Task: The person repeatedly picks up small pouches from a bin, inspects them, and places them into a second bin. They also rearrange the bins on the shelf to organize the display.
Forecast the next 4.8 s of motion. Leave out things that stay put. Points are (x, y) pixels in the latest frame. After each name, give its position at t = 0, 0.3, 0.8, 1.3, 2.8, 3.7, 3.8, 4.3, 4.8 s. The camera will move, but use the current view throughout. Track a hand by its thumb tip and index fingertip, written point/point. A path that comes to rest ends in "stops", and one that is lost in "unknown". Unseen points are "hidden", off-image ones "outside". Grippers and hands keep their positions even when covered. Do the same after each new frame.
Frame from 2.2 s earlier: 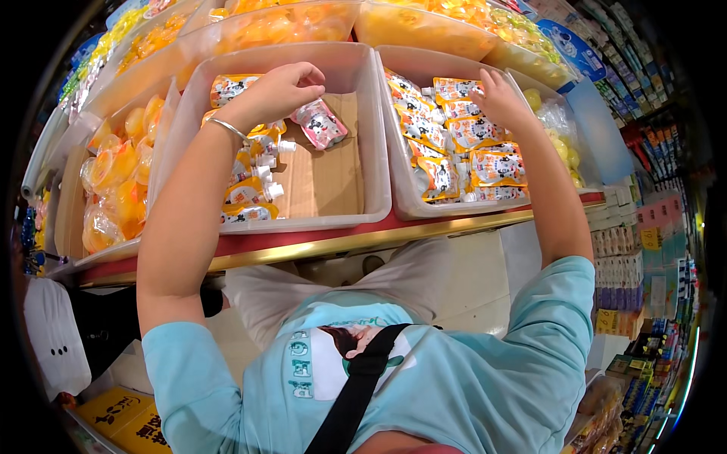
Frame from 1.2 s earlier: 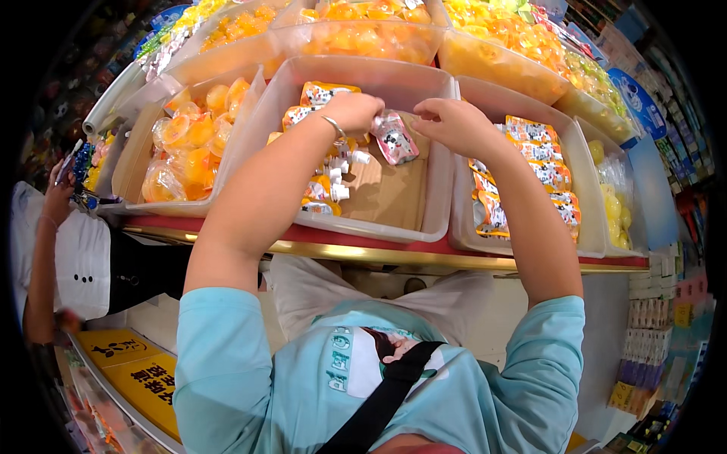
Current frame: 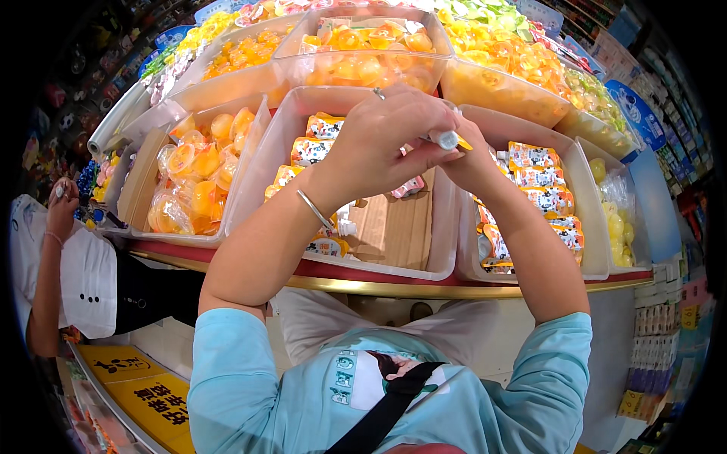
orange spouted jelly pouch: (445, 142) (448, 145) (452, 143) (423, 114) (538, 195) (542, 180) stops
left hand: (449, 156)/(447, 129) (447, 155)/(456, 130) (449, 157)/(461, 125) (398, 70)/(393, 61) (402, 97)/(407, 89) (402, 116)/(408, 108) (404, 117)/(410, 110) (398, 116)/(402, 110) (373, 119)/(371, 110)
right hand: (417, 150)/(410, 115) (415, 149)/(412, 114) (415, 145)/(414, 112) (434, 100)/(422, 108) (523, 216)/(532, 177) (522, 177)/(525, 156) (531, 176)/(535, 156) stops

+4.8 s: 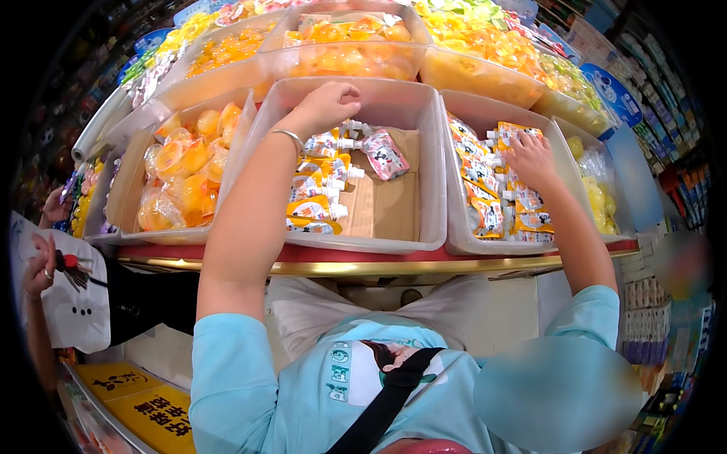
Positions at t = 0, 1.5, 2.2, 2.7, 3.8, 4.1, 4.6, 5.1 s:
orange spouted jelly pouch: (338, 128) (421, 86) (417, 87) (400, 77) (413, 85) (418, 86) (417, 85) (433, 75)
left hand: (358, 106)/(355, 98) (412, 102)/(425, 65) (415, 107)/(415, 89) (428, 106)/(405, 46) (405, 109)/(386, 43) (404, 107)/(385, 41) (407, 108)/(386, 41) (392, 103)/(397, 48)
right hand: (508, 153)/(515, 138) (400, 106)/(395, 75) (409, 109)/(400, 74) (426, 96)/(419, 73) (392, 116)/(402, 70) (391, 118)/(401, 72) (391, 117)/(402, 70) (432, 72)/(445, 48)

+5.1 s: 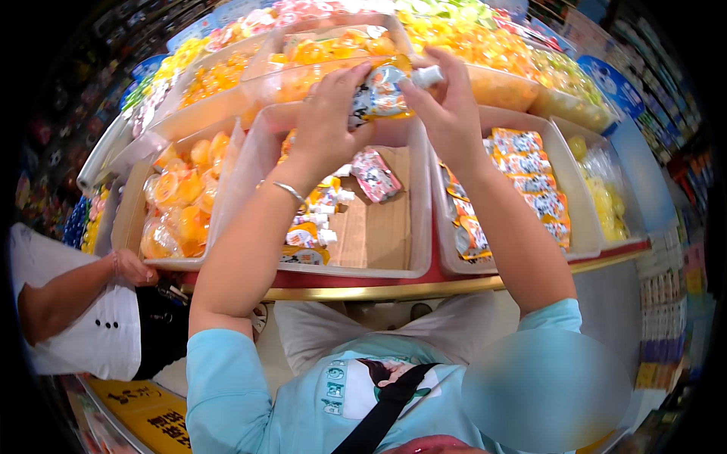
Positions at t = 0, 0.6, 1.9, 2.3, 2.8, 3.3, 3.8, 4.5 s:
orange spouted jelly pouch: (383, 93) (455, 123) (447, 128) (444, 128) (448, 135) stops
orange spouted jelly pouch: hidden hidden hidden (323, 144) (338, 116) (366, 70) (363, 113) (368, 116)
left hand: (370, 122)/(366, 62) (397, 147)/(394, 82) (379, 142)/(382, 111) (329, 152)/(317, 129) (313, 142)/(300, 128) (339, 76)/(341, 84) (357, 81)/(350, 70) (379, 111)/(362, 87)
right hand: (402, 85)/(418, 55) (464, 154)/(460, 107) (453, 142)/(448, 121) (451, 144)/(452, 122) (461, 104)/(457, 83) (377, 87)/(372, 82) (359, 124)/(354, 110) (359, 141)/(353, 117)

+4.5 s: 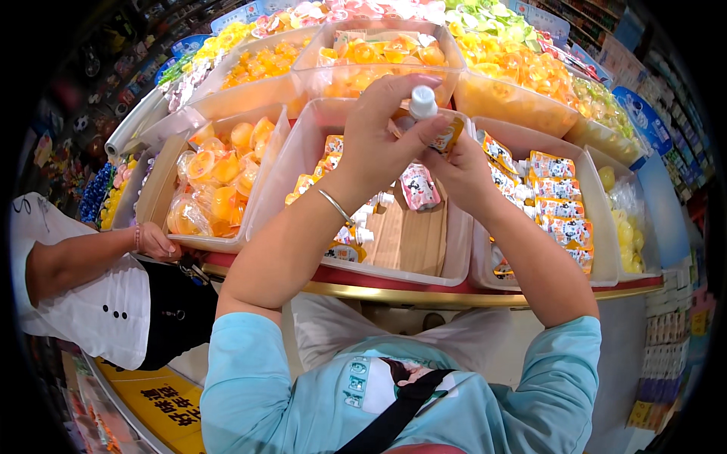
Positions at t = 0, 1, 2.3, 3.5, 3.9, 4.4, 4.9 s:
orange spouted jelly pouch: (429, 125) (439, 131) (530, 159) (521, 161) (547, 157) stops
left hand: (444, 122)/(430, 96) (452, 130)/(444, 107) (428, 111)/(427, 105) (427, 125)/(429, 120) (430, 126)/(432, 121) (429, 130)/(430, 125) (422, 153)/(421, 146)
right hand: (415, 147)/(412, 123) (421, 147)/(416, 120) (526, 168)/(528, 143) (528, 185)/(528, 168) (553, 163)/(552, 152) (553, 168)/(546, 150) (545, 179)/(546, 156)

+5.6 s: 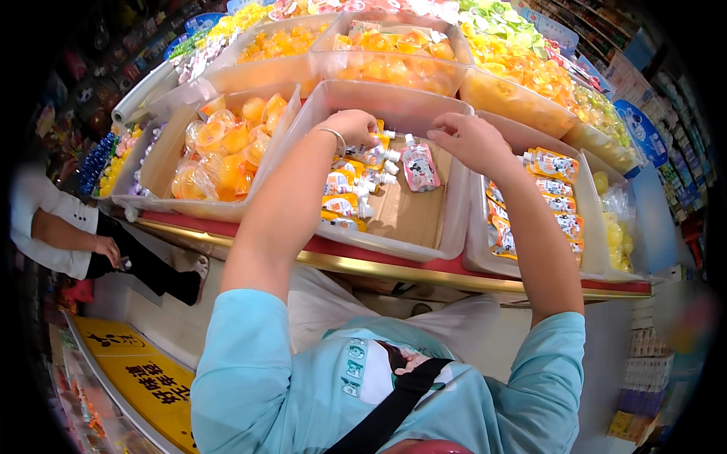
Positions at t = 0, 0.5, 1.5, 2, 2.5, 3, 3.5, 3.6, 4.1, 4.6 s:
orange spouted jelly pouch: (371, 136) (442, 106) (460, 122) (440, 115) (448, 112) (444, 110) (443, 110) (444, 110) (446, 111) (549, 172)
orange spouted jelly pouch: hidden hidden hidden hidden (365, 129) (397, 73) (433, 75) (433, 75) (426, 81) (549, 153)
left hand: (378, 139)/(367, 132) (442, 84)/(435, 78) (455, 125)/(467, 99) (436, 81)/(435, 78) (377, 158)/(374, 145) (388, 72)/(385, 67) (416, 78)/(422, 64) (416, 78)/(422, 65) (417, 85)/(419, 77) (436, 116)/(437, 108)
right hand: (436, 137)/(442, 125) (428, 120)/(425, 108) (433, 134)/(430, 104) (428, 131)/(428, 115) (443, 113)/(440, 109) (441, 110)/(436, 98) (440, 117)/(440, 99) (440, 117)/(440, 100) (446, 110)/(450, 90) (547, 165)/(547, 161)

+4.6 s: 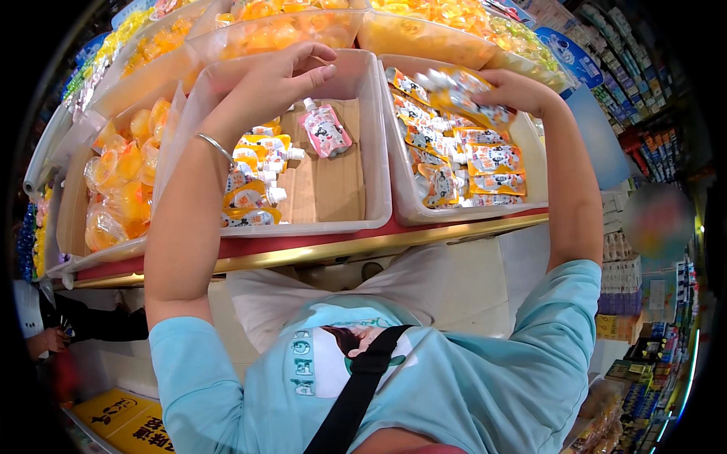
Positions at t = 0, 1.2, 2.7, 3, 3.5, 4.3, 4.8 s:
orange spouted jelly pouch: (471, 104) (447, 103) hidden hidden hidden hidden hidden
orange spouted jelly pouch: (468, 84) (446, 91) hidden hidden hidden hidden hidden
orange spouted jelly pouch: hidden hidden (284, 133) (337, 52) (352, 49) (362, 62) (343, 47)
orange spouted jelly pouch: hidden hidden (284, 114) (302, 51) (308, 43) (322, 54) (307, 39)
left hand: (328, 71)/(329, 62) (324, 86)/(324, 82) (283, 128)/(279, 111) (319, 40)/(308, 38) (328, 52)/(326, 25) (333, 74)/(329, 28) (332, 44)/(324, 25)
right hand: (468, 97)/(467, 93) (455, 88)/(441, 92) (327, 101)/(330, 78) (322, 74)/(329, 56) (327, 77)/(330, 49) (327, 89)/(336, 42) (325, 74)/(369, 13)

